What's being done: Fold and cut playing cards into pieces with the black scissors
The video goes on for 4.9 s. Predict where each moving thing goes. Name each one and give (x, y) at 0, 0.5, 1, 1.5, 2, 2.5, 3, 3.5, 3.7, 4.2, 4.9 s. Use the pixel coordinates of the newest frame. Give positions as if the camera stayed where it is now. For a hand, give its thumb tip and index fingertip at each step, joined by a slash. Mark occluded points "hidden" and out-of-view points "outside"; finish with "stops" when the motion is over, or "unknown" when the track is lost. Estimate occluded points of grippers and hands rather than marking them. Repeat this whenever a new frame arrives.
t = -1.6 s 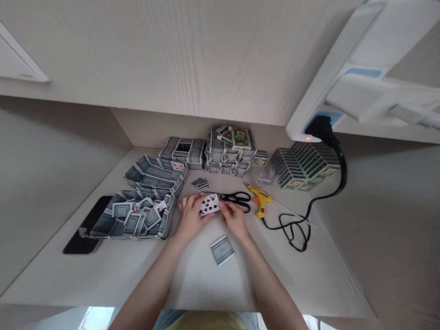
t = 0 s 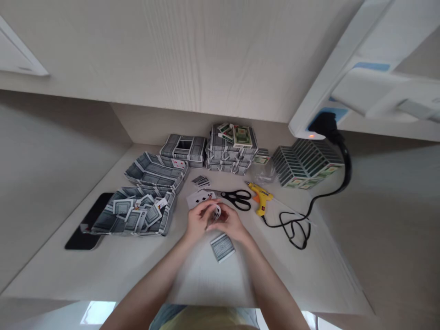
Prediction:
left hand: (214, 206)/(217, 203) (220, 219)/(219, 201) (216, 210)/(217, 199) (216, 208)/(215, 198) (217, 209)/(215, 207) (218, 210)/(216, 208) (218, 210)/(217, 208) (218, 212)/(218, 208) (218, 212)/(217, 209) (217, 211)/(215, 212) (218, 212)/(215, 215)
right hand: (210, 228)/(211, 207) (213, 219)/(214, 209) (215, 214)/(213, 205) (219, 211)/(219, 206) (221, 209)/(220, 207) (221, 209)/(222, 208) (226, 208)/(222, 207) (224, 210)/(223, 209) (224, 210)/(223, 210) (224, 211)/(225, 212) (222, 207)/(223, 219)

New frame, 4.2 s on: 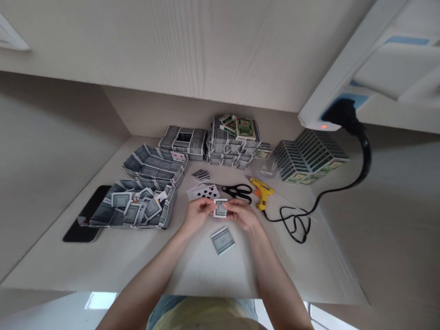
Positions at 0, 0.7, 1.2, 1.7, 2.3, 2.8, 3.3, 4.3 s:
left hand: (218, 206)/(216, 207) (219, 206)/(215, 209) (219, 204)/(218, 207) (214, 200)/(213, 207) (212, 198)/(211, 208) (216, 205)/(216, 211) stops
right hand: (225, 205)/(225, 206) (222, 201)/(223, 213) (222, 202)/(222, 213) (221, 202)/(218, 217) (219, 204)/(220, 217) (220, 202)/(217, 215) (225, 198)/(222, 215) (218, 204)/(216, 214)

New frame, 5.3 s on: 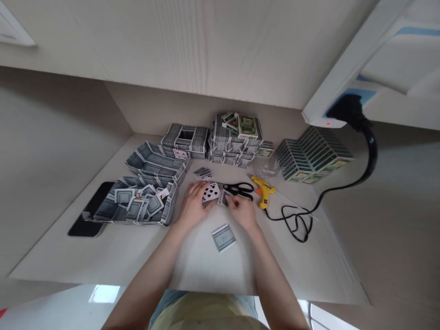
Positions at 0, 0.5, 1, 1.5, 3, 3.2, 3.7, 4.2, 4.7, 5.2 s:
playing card with black pips: (211, 192) (216, 194) (220, 203) stops
left hand: (212, 201)/(211, 185) (218, 203)/(215, 186) (227, 217)/(226, 191) (220, 202)/(220, 193) (217, 200)/(215, 197) stops
right hand: (227, 197)/(233, 209) (230, 195)/(222, 195) (221, 208)/(218, 198) (215, 209)/(215, 198) (222, 201)/(220, 196) stops

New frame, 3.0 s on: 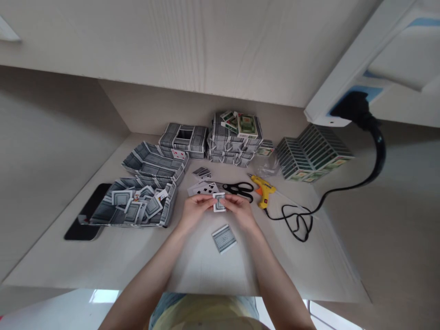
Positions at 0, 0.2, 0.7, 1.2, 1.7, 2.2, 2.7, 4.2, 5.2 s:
left hand: (216, 201)/(215, 197) (217, 201)/(215, 197) (217, 202)/(214, 198) (217, 202)/(214, 198) (218, 203)/(215, 200) (217, 201)/(214, 199) (217, 202)/(214, 201) (217, 200)/(213, 199) (212, 198)/(210, 206)
right hand: (222, 202)/(220, 197) (222, 201)/(219, 197) (222, 202)/(220, 198) (222, 202)/(220, 199) (222, 203)/(222, 200) (223, 200)/(222, 199) (224, 201)/(223, 201) (223, 199)/(222, 209) (218, 204)/(221, 215)

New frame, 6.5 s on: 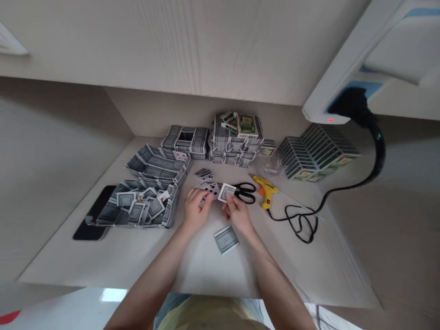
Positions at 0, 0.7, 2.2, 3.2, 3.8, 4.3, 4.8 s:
playing card with black pips: (208, 193) (211, 191) (226, 206) (221, 207) stops
left hand: (210, 198)/(211, 198) (215, 201)/(208, 184) (228, 217)/(228, 196) (214, 196)/(215, 198) (218, 200)/(217, 202) (219, 201)/(218, 204) (219, 201)/(218, 205)
right hand: (228, 195)/(225, 209) (231, 192)/(223, 199) (222, 205)/(222, 202) (219, 206)/(219, 200) (223, 202)/(220, 197) stops

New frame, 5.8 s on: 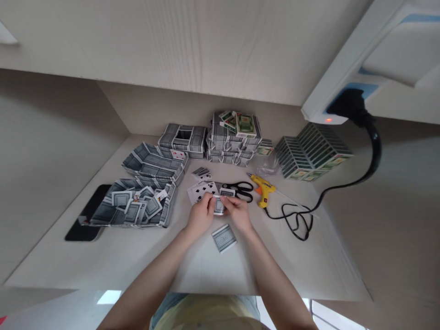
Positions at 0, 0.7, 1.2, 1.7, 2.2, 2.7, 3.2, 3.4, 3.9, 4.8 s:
playing card with black pips: (219, 205) (220, 207) (216, 201) (215, 202) (217, 203) (211, 202) (211, 205) (210, 207) (210, 209) (210, 203)
left hand: (215, 201)/(215, 202) (218, 199)/(215, 211) (212, 195)/(211, 205) (212, 197)/(206, 209) (214, 198)/(207, 211) (221, 202)/(223, 199) (218, 200)/(220, 201) (214, 197)/(219, 200) (213, 196)/(220, 197) (208, 192)/(214, 194)
right hand: (222, 199)/(218, 201) (223, 197)/(218, 201) (218, 203)/(217, 206) (217, 204)/(217, 208) (218, 203)/(219, 210) (216, 206)/(216, 213) (211, 206)/(212, 215) (210, 206)/(212, 213) (212, 205)/(213, 217) (214, 203)/(215, 212)

